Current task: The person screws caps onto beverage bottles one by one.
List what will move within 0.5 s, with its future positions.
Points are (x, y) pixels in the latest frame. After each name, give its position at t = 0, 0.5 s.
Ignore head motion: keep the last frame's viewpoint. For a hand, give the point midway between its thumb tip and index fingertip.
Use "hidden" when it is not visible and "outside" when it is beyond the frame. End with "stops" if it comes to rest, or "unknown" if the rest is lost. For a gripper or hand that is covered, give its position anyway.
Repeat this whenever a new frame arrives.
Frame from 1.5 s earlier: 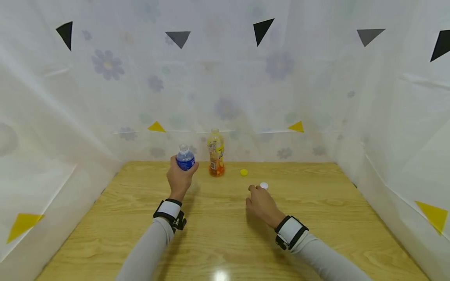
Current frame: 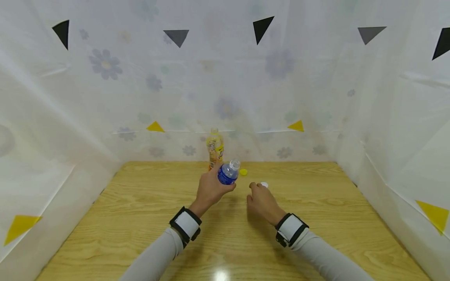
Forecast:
right hand: (252, 192) (252, 168)

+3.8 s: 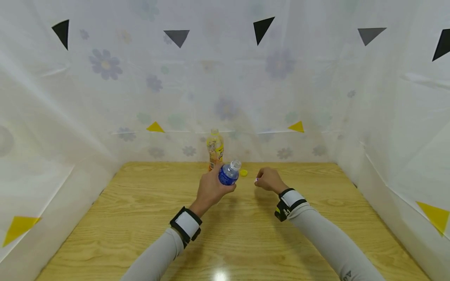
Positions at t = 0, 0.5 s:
white bottle cap with blue top: (257, 180) (247, 158)
right hand: (258, 182) (248, 160)

